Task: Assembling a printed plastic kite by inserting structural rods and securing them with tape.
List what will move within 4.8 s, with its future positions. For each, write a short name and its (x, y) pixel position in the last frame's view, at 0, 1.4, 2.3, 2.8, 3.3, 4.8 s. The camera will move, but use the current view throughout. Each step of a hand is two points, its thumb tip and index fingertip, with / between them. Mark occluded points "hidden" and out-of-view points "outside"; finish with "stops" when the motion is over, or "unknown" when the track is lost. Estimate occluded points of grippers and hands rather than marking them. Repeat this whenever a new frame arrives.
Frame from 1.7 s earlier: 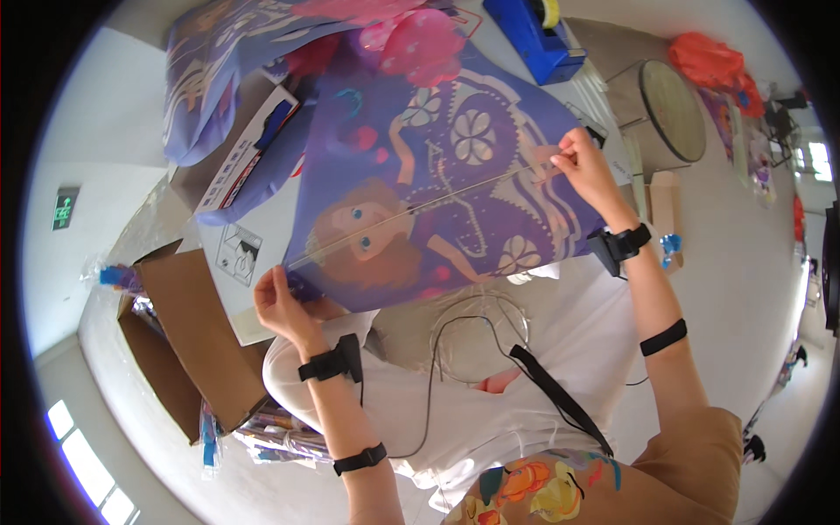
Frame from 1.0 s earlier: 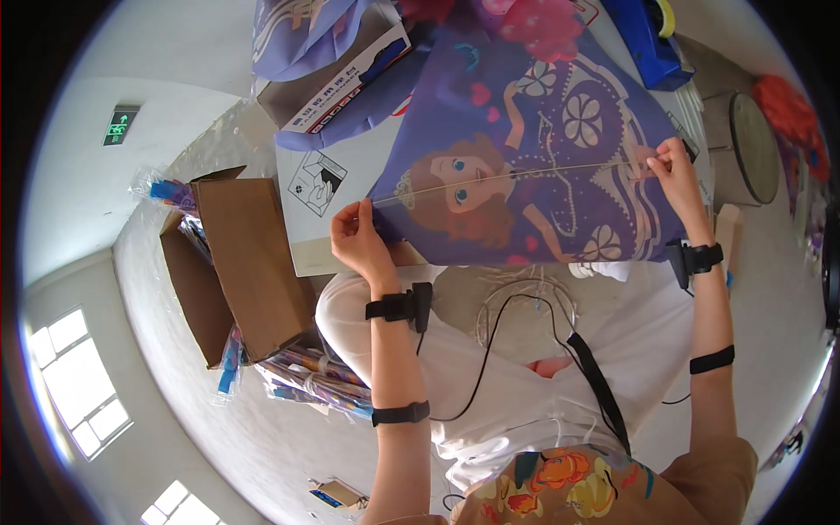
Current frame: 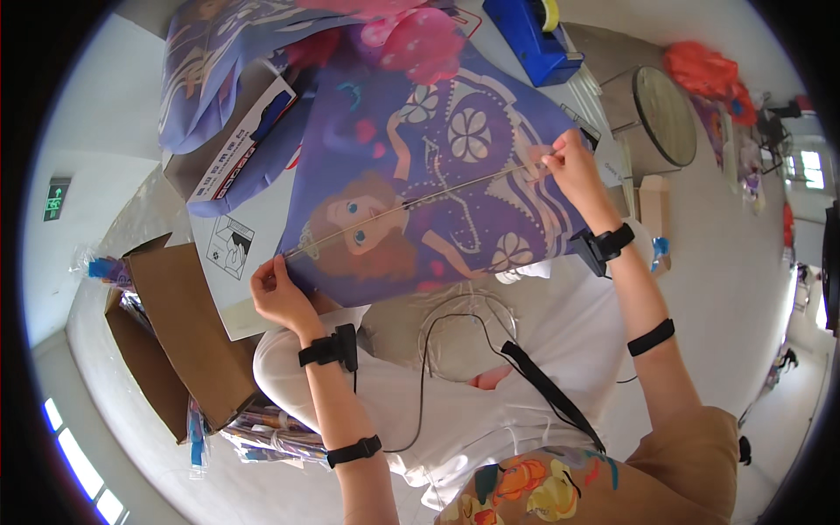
purple princess kite sheet: (430, 186) (421, 192) (434, 190) outside (464, 373) (484, 318)
left hand: (277, 256)/(275, 262) (279, 258)/(277, 264) (275, 268)/(248, 270) unknown
right hand: (546, 155)/(560, 145) (471, 172)/(463, 149) (617, 166)/(619, 145) unknown

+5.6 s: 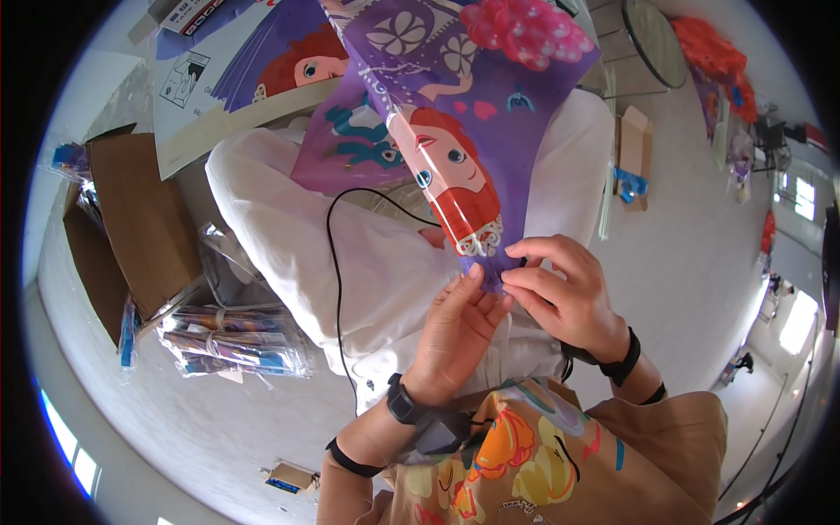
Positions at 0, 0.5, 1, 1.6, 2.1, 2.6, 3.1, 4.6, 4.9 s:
purple princess kite sheet: (427, 98) (430, 88) (421, 76) (404, 72) (427, 61) (409, 60) (404, 61) (409, 63) (399, 63)
piece of clear tape: hidden hidden hidden outside (548, 26) (524, 254) (510, 246) (509, 255) (493, 241)
left hand: (470, 268)/(488, 265) (483, 279)/(488, 264) (469, 272)/(474, 265) (465, 261)/(468, 260) (471, 257)/(478, 257) (490, 237)/(498, 236) (483, 237)/(499, 236) (497, 227)/(504, 233) (469, 222)/(477, 231)
right hand: (518, 287)/(517, 276) (514, 254)/(527, 197) outside outside outside (539, 247)/(544, 226) (521, 244)/(538, 237) (537, 267)/(540, 257) (541, 268)/(536, 262)

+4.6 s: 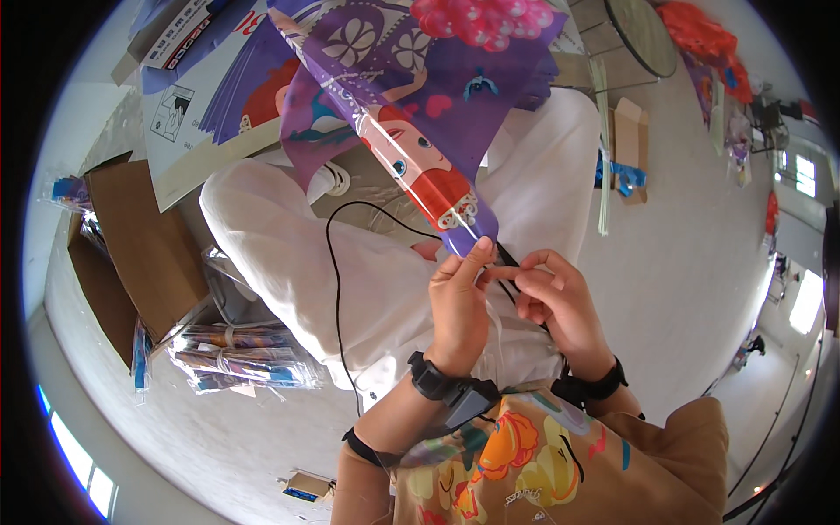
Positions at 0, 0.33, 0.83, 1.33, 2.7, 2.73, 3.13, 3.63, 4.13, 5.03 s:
purple princess kite sheet: (381, 85) (370, 87) (367, 90) (360, 92) outside outside outside (132, 299) (107, 265) (345, 59)
piece of clear tape: (493, 268) (477, 254) (475, 258) hidden hidden hidden hidden hidden hidden hidden
left hand: (480, 241)/(487, 247) (452, 238)/(461, 245) (452, 243)/(459, 240) (460, 243)/(463, 249) (434, 290)/(332, 134) (448, 311)/(336, 152) (144, 297)/(119, 253) unknown
right hand: (522, 278)/(526, 267) (525, 279)/(521, 273) (491, 253)/(481, 270) (477, 237)/(482, 248) (482, 446)/(428, 361) (439, 465)/(396, 372) (572, 268)/(747, 129) (400, 369)/(381, 345) (436, 403)/(355, 338) (564, 22)/(569, 21)

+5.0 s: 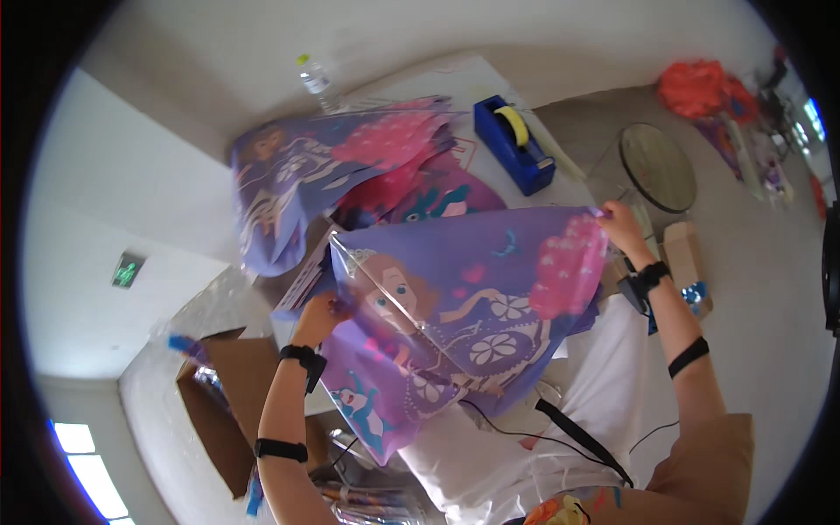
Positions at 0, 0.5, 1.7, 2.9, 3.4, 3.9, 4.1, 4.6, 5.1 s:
pair of thin white rods: hidden hidden hidden (616, 202) (597, 306) (536, 456) (529, 475) (534, 488) (525, 500)
left hand: (346, 314)/(341, 305) (305, 328)/(301, 317) (309, 251)/(308, 239) (389, 410)/(380, 411) (488, 471)/(488, 469) (533, 487)/(527, 482) (519, 482)/(512, 480) (501, 502)/(502, 493) (481, 506)/(484, 493)
right hand: (600, 217)/(603, 212) (576, 173)/(579, 173) (593, 162)/(597, 162) (648, 234)/(641, 245) (636, 449)/(630, 453) (552, 480)/(544, 478) (539, 487)/(534, 487) (555, 491)/(554, 488) (553, 496)/(552, 494)

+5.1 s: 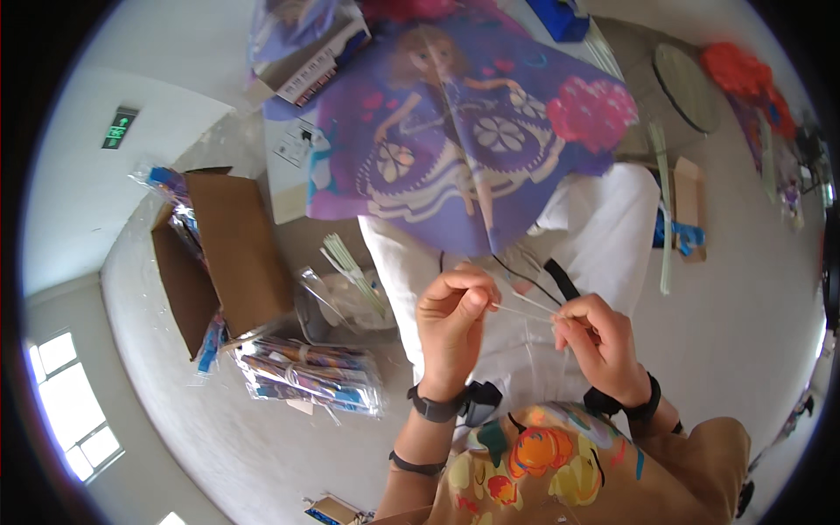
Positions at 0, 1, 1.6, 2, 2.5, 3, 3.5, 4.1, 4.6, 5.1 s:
pair of thin white rods: (533, 310) (545, 217) (550, 219) (547, 229) (552, 230) (552, 231) (554, 236) (559, 232) (545, 282) (562, 332)
left hand: (482, 295)/(487, 277) (336, 64)/(338, 53) (337, 48)/(337, 37) (317, 56)/(316, 54) (325, 50)/(314, 47) (325, 57)/(315, 57) (320, 45)/(312, 44) (345, 86)/(346, 88) (519, 292)/(511, 275) (546, 335)/(546, 303)
right hand: (562, 323)/(560, 321) (563, 227)/(566, 231) (569, 231)/(572, 235) (571, 242)/(572, 246) (575, 244)/(578, 247) (575, 244)/(578, 247) (578, 248)/(580, 250) (582, 248)/(581, 251) (558, 294)/(552, 278) (562, 328)/(567, 312)

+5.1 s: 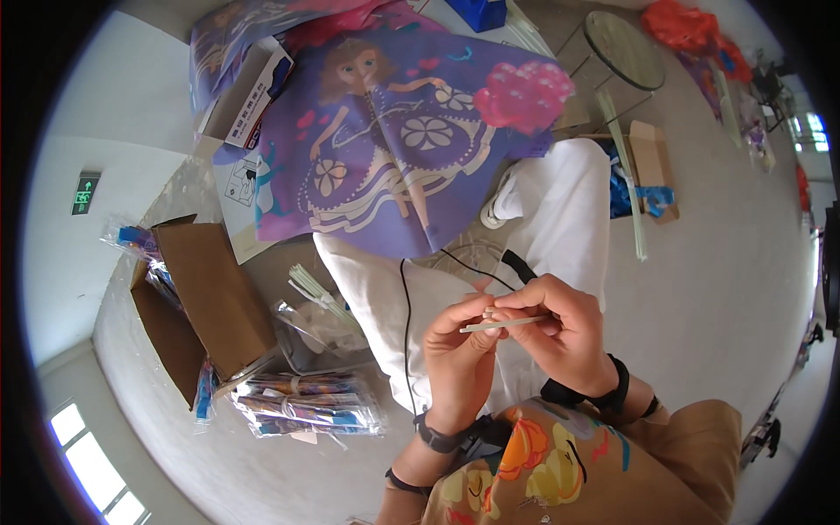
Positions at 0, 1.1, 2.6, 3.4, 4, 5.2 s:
pair of thin white rods: (505, 322) (473, 309) (474, 306) (474, 307) (485, 310) (475, 296)
small rod connector: (488, 315) (399, 309) (412, 305) (414, 305) (421, 306) (423, 288)
left hand: (489, 327)/(483, 294) (399, 316)/(397, 299) (409, 302)/(409, 293) (411, 308)/(403, 299) (419, 308)/(402, 293) (423, 294)/(383, 254)
right hand: (505, 317)/(505, 299) (495, 311)/(497, 301) (504, 308)/(509, 299) (505, 307)/(510, 299) (513, 301)/(516, 296) (490, 293)/(496, 284)

